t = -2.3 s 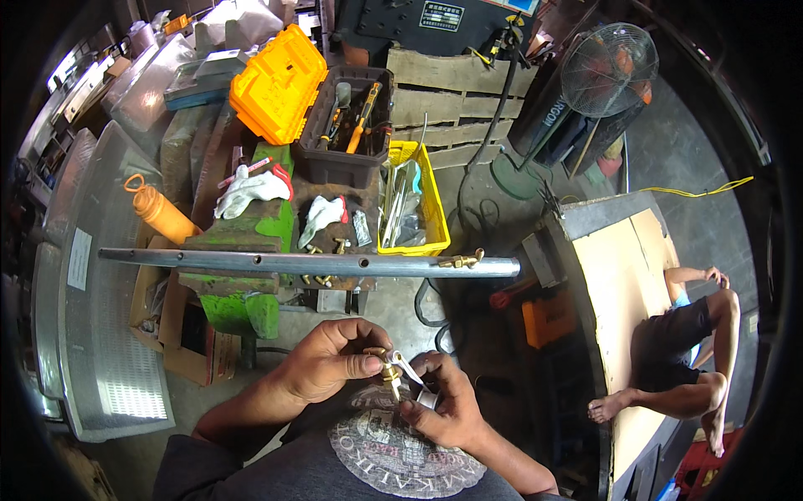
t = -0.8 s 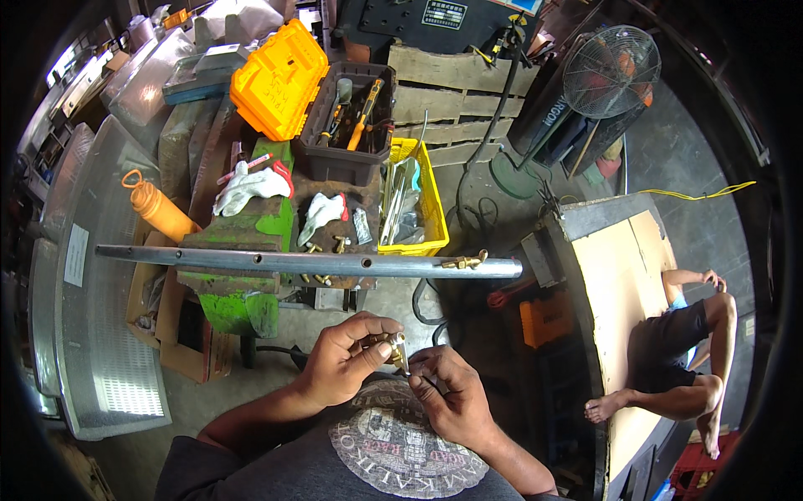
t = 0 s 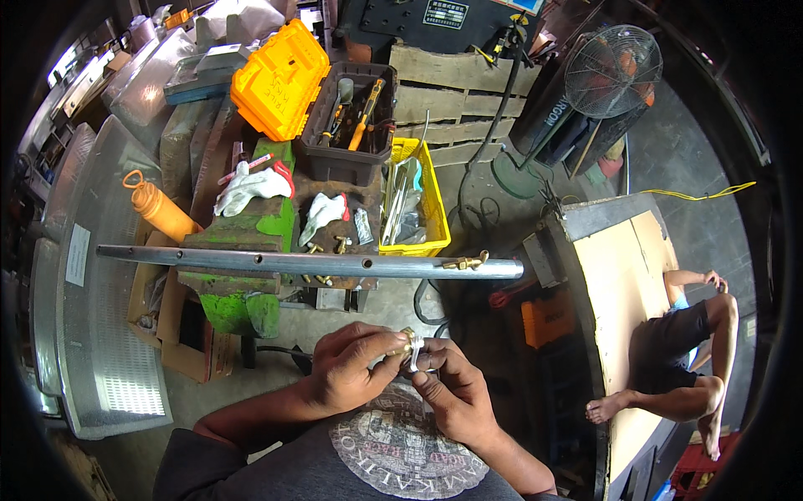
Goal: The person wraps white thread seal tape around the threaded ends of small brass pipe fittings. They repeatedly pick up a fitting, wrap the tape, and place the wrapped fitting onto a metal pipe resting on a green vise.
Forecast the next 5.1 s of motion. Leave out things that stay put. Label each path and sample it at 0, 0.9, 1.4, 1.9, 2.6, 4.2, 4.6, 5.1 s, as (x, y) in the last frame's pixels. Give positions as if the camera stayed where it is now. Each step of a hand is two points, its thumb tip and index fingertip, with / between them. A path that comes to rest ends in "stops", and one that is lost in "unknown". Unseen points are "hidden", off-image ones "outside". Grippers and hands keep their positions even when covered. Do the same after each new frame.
small brass valve fitting: (406, 344) (406, 340) (416, 366) (409, 370) (397, 369) (380, 344) (386, 342) (336, 293)
left hand: (401, 351)/(400, 339) (412, 363)/(415, 326) (406, 360)/(409, 345) (394, 361)/(406, 353) (381, 338)/(401, 385) (391, 361)/(390, 349) (401, 356)/(400, 338) (357, 305)/(353, 302)
right hand: (412, 379)/(414, 371) (424, 375)/(427, 373) (424, 363)/(421, 357) (409, 393)/(413, 365) (410, 391)/(414, 362) (405, 370)/(408, 353) (408, 363)/(408, 357) (391, 372)/(391, 367)

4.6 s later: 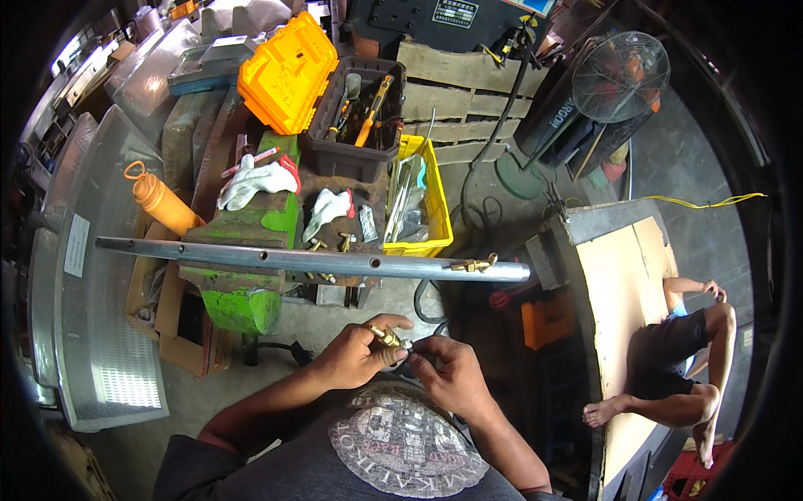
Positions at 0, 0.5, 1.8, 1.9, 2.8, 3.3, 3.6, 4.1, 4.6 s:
small brass valve fitting: (391, 339) (340, 288) hidden hidden hidden hidden hidden hidden hidden
small brass valve fitting: hidden hidden hidden hidden (333, 301) (453, 321) (473, 313) (486, 320) (494, 324)
roll of white thread seal tape: (419, 359) hidden hidden hidden hidden (482, 323) (493, 329) (497, 339) (507, 339)
left hand: (406, 354)/(406, 335) (361, 301)/(356, 298) (322, 275)/(318, 266) (323, 267)/(320, 261) (329, 288)/(328, 288) (459, 307)/(448, 299) (472, 307)/(471, 299) (490, 335)/(485, 308) (498, 347)/(492, 310)
right hand: (413, 362)/(412, 355) (395, 370)/(396, 365) (442, 369)/(435, 374) (444, 363)/(437, 367) (465, 327)/(461, 329) (483, 318)/(471, 309) (493, 328)/(481, 310) (491, 351)/(481, 326) (491, 353)/(506, 313)

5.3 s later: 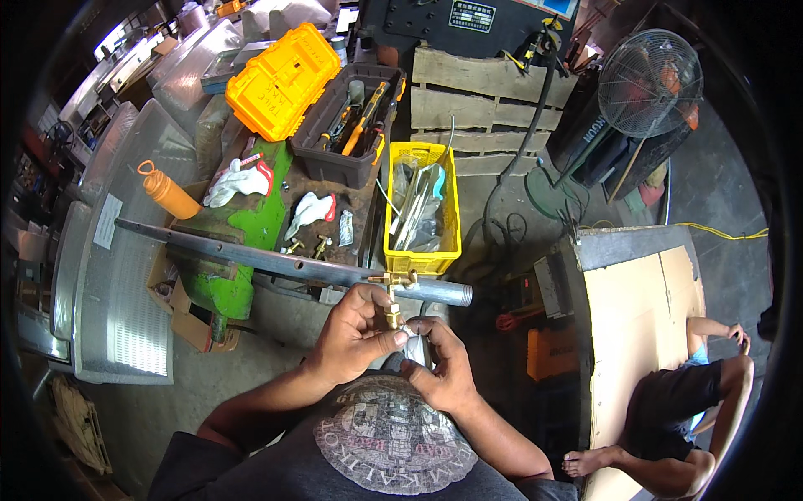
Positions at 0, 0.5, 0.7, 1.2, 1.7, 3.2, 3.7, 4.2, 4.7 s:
small brass valve fitting: (394, 318) (390, 318) (387, 318) (402, 336) (406, 339) (396, 332) (388, 322) (384, 321) (381, 322)
left hand: (402, 338)/(387, 302) (400, 332)/(381, 307) (394, 331)/(378, 311) (398, 343)/(401, 329) (392, 344)/(397, 322) (400, 341)/(402, 336) (397, 331)/(397, 323) (392, 328)/(392, 318) (391, 331)/(387, 316)
right hand: (404, 366)/(408, 333) (406, 340)/(405, 329) (402, 345)/(394, 337) (411, 337)/(400, 342) (415, 337)/(410, 333) (415, 350)/(417, 339) (411, 349)/(415, 330) (412, 354)/(414, 325) (402, 362)/(408, 332)

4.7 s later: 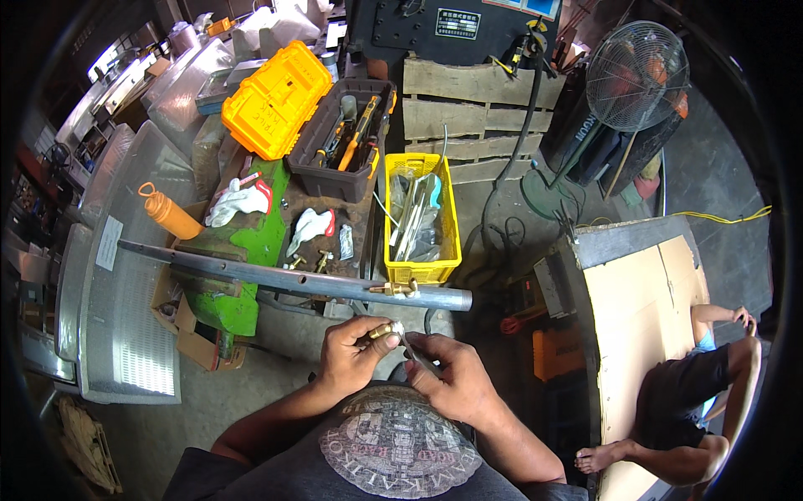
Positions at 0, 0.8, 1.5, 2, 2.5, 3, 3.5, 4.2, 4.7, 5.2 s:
small brass valve fitting: (385, 331) (395, 337) (397, 336) (399, 348) (411, 360) (407, 351) (412, 363) (396, 371) (405, 386) (400, 391)
roll of white thread seal tape: (423, 358) (424, 362) (435, 366) (433, 363) (433, 365) (432, 365) (437, 369) (435, 395) (431, 394) (427, 393)
left hand: (396, 339)/(391, 325) (396, 348)/(402, 325) (397, 350)/(401, 329) (406, 352)/(399, 337) (395, 360)/(411, 353) (399, 365)/(413, 357) (396, 353)/(412, 339) (385, 343)/(409, 382) (406, 384)/(409, 400) (398, 380)/(418, 396)
right hand: (407, 369)/(412, 339) (410, 374)/(405, 349) (419, 380)/(417, 347) (417, 373)/(418, 341) (424, 374)/(423, 327) (427, 372)/(418, 340) (410, 390)/(409, 354) (416, 411)/(406, 383) (424, 420)/(414, 401) (422, 422)/(419, 408)

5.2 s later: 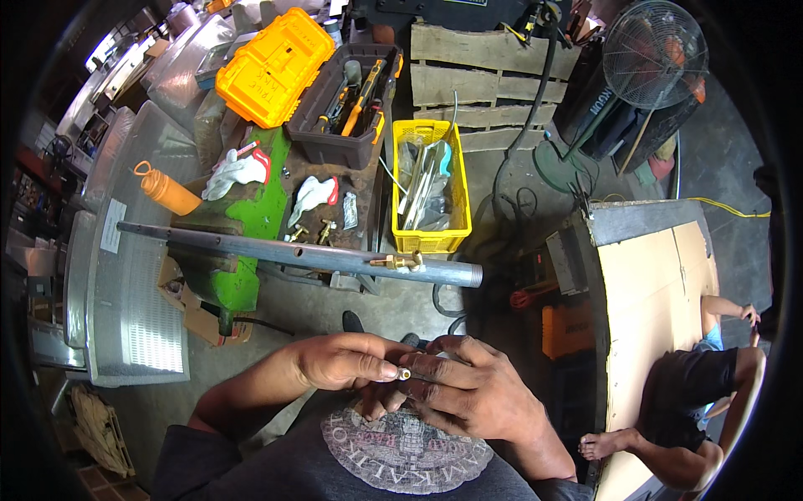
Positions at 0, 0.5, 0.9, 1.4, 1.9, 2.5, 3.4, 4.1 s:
small brass valve fitting: (401, 374) (405, 370) (404, 365) (408, 343) (402, 317) (407, 322) (415, 351) (411, 350)
roll of white thread seal tape: (430, 378) (425, 377) (437, 375) (436, 371) (443, 378) (438, 366) (445, 383) (449, 366)
left hand: (398, 364)/(421, 380) (395, 362)/(424, 364) (395, 346)/(427, 342) (391, 351)/(425, 328) (408, 334)/(406, 304) (421, 341)/(411, 307) (407, 353)/(422, 335) (408, 351)/(415, 325)
right hand: (424, 409)/(421, 395) (418, 405)/(409, 387) (422, 400)/(411, 382) (408, 407)/(409, 383) (416, 389)/(415, 366) (422, 397)/(421, 375) (424, 391)/(428, 361) (432, 382)/(444, 342)

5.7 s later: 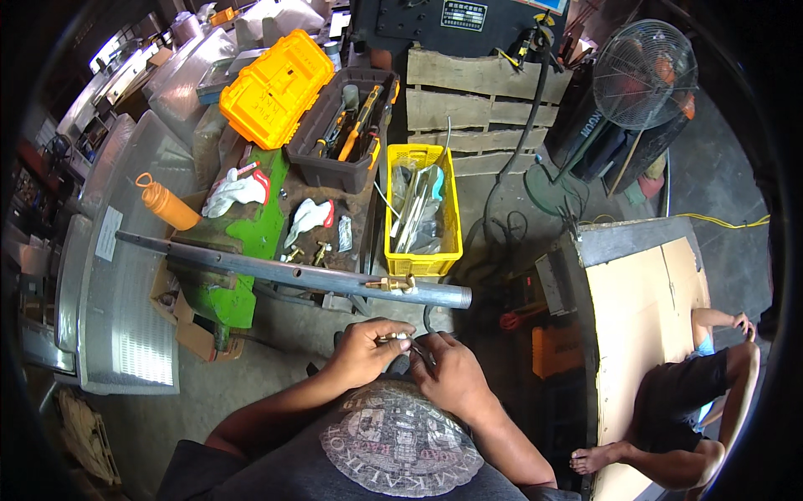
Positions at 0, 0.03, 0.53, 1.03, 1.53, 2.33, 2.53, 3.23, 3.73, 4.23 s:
small brass valve fitting: (397, 337) (396, 336) (404, 338) (410, 344) (396, 357) (392, 347) (386, 346) (303, 287) hidden hidden
left hand: (406, 344)/(410, 333) (406, 343)/(409, 331) (405, 343)/(413, 320) (411, 360)/(427, 330) (399, 369)/(405, 350) (397, 351)/(403, 339) (392, 352)/(397, 341) (311, 288)/(306, 283) (333, 270)/(329, 258) (314, 258)/(312, 252)
right hand: (415, 359)/(421, 346) (414, 359)/(420, 346) (417, 358)/(421, 351) (420, 355)/(425, 350) (413, 369)/(421, 360) (409, 354)/(414, 344) (409, 356)/(411, 349) (429, 356)/(429, 354) (448, 362)/(450, 357) (407, 356)/(408, 352)

